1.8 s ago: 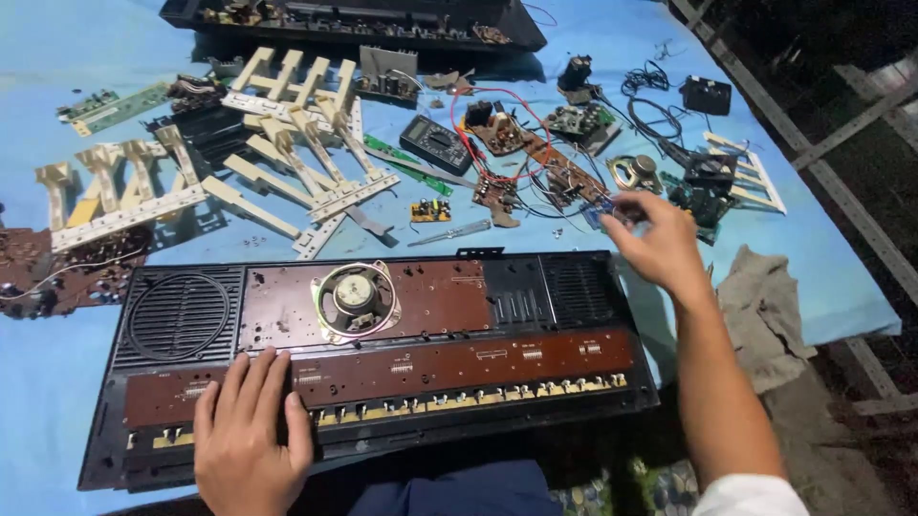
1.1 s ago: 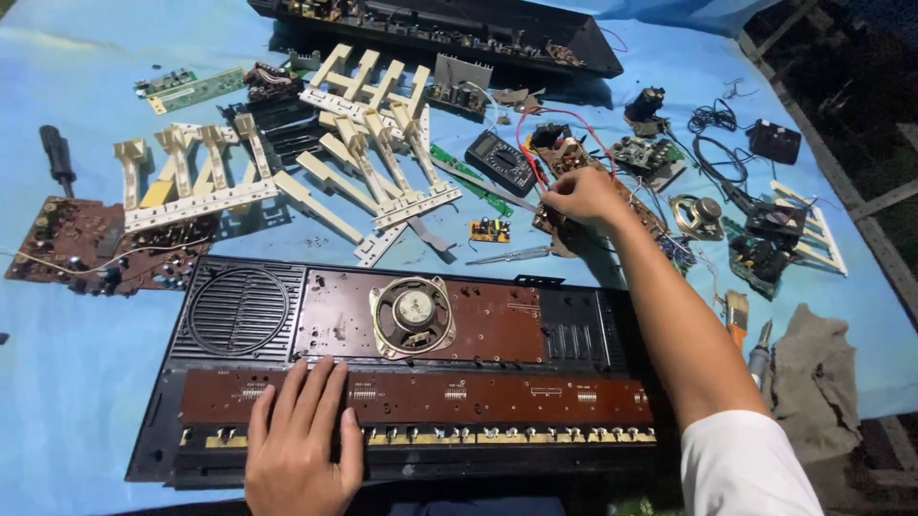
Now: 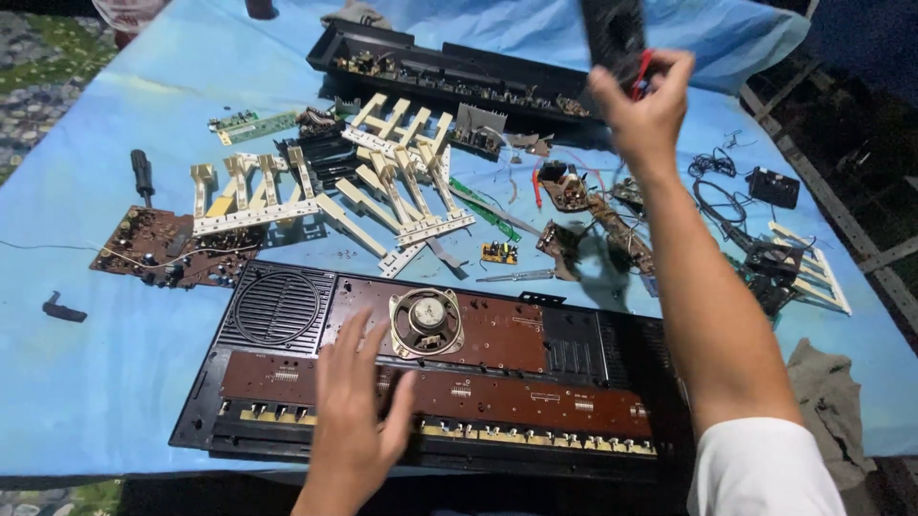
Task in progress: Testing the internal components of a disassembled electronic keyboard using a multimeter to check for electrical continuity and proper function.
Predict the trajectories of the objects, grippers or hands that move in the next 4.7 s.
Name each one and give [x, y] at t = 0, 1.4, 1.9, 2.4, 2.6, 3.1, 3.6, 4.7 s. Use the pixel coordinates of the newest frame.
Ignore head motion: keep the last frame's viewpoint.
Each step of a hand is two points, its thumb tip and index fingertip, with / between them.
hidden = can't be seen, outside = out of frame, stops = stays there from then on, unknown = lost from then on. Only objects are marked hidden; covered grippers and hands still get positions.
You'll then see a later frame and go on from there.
black digital multimeter: [615, 36] hidden hidden [624, 73] [471, 172] [453, 199] [455, 205] [457, 207]
red test probe with lead: [538, 189] [635, 125] [593, 63] [331, 87] [342, 136] [418, 153] [478, 310] [420, 478]
black test probe with lead: hidden [634, 138] [565, 178] [324, 96] [333, 144] [407, 161] [464, 322] [432, 467]
left hand: [412, 381]/[385, 319] [651, 111]/[641, 149] [591, 43]/[581, 102] [314, 24]/[323, 99] [335, 74]/[331, 146] [410, 101]/[402, 169] [482, 259]/[455, 311] [439, 405]/[425, 444]

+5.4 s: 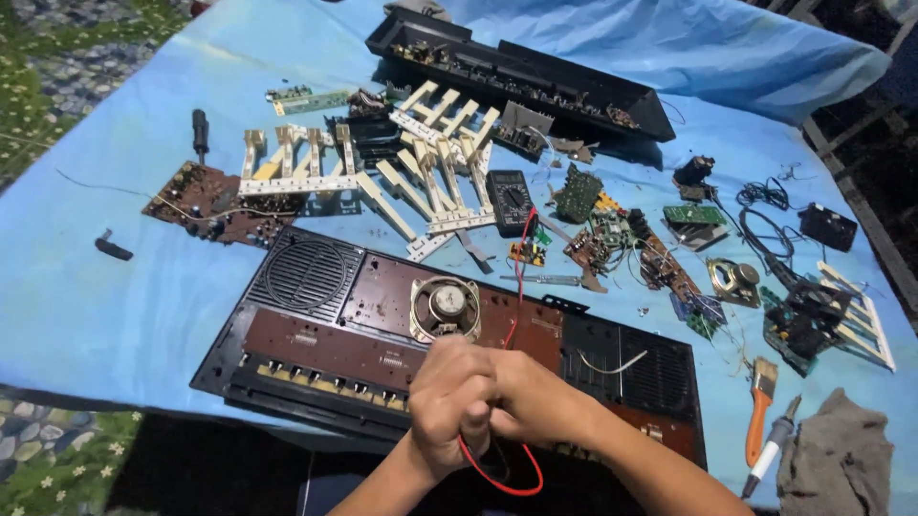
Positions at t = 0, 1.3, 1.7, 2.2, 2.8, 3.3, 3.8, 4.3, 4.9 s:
red test probe with lead: [465, 447] [428, 389] [477, 424] [459, 382] [401, 372] [399, 352] [402, 345] [404, 346] [410, 357]
black test probe with lead: [485, 444] [460, 390] [472, 391] [488, 392] [575, 347] [481, 370] [486, 347] [472, 343] [475, 345]
left hand: [486, 401]/[493, 407] [518, 427]/[525, 426] [519, 421]/[487, 402] [478, 404]/[437, 349] [387, 366]/[405, 372] [377, 326]/[396, 356] [410, 314]/[403, 347] [410, 316]/[407, 349] [436, 329]/[417, 349]
right hand: [473, 409]/[446, 394] [462, 402]/[445, 391] [460, 422]/[454, 415] [464, 396]/[451, 373] [546, 309]/[511, 313] [503, 334]/[506, 343] [473, 350]/[474, 339] stops

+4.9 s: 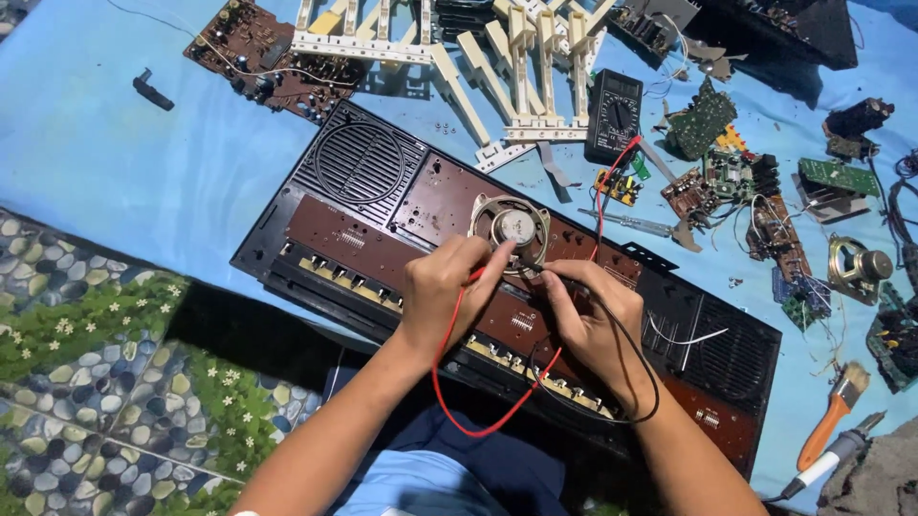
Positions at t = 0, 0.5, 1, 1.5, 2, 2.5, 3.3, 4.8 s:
red test probe with lead: [476, 274] [471, 280] [467, 274] [464, 276] [464, 275] [463, 275] [465, 259] [448, 254]
left hand: [511, 249]/[486, 266] [495, 241]/[475, 282] [487, 240]/[467, 281] [489, 240]/[468, 282] [490, 242]/[468, 282] [491, 238]/[470, 278] [491, 227]/[470, 267] [474, 223]/[470, 246]
right hand: [546, 273]/[544, 273] [547, 272]/[545, 271] [546, 273]/[544, 271] [547, 272]/[544, 271] [545, 272]/[544, 271] [544, 271]/[543, 270] [542, 264]/[539, 260] [533, 267]/[535, 252]

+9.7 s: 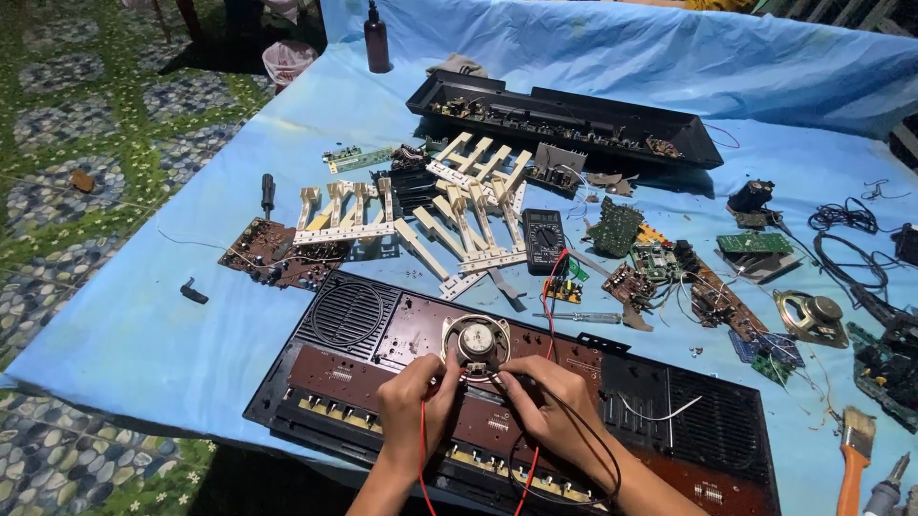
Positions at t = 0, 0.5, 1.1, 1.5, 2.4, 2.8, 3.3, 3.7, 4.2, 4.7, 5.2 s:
left hand: [451, 357]/[451, 378] [452, 358]/[450, 378] [450, 359]/[449, 378] [451, 360]/[448, 381] [451, 359]/[451, 380] [450, 362]/[447, 383] [450, 362]/[447, 382] [451, 363]/[448, 383] [449, 364]/[448, 384] [448, 366]/[446, 389] [455, 361]/[447, 399]

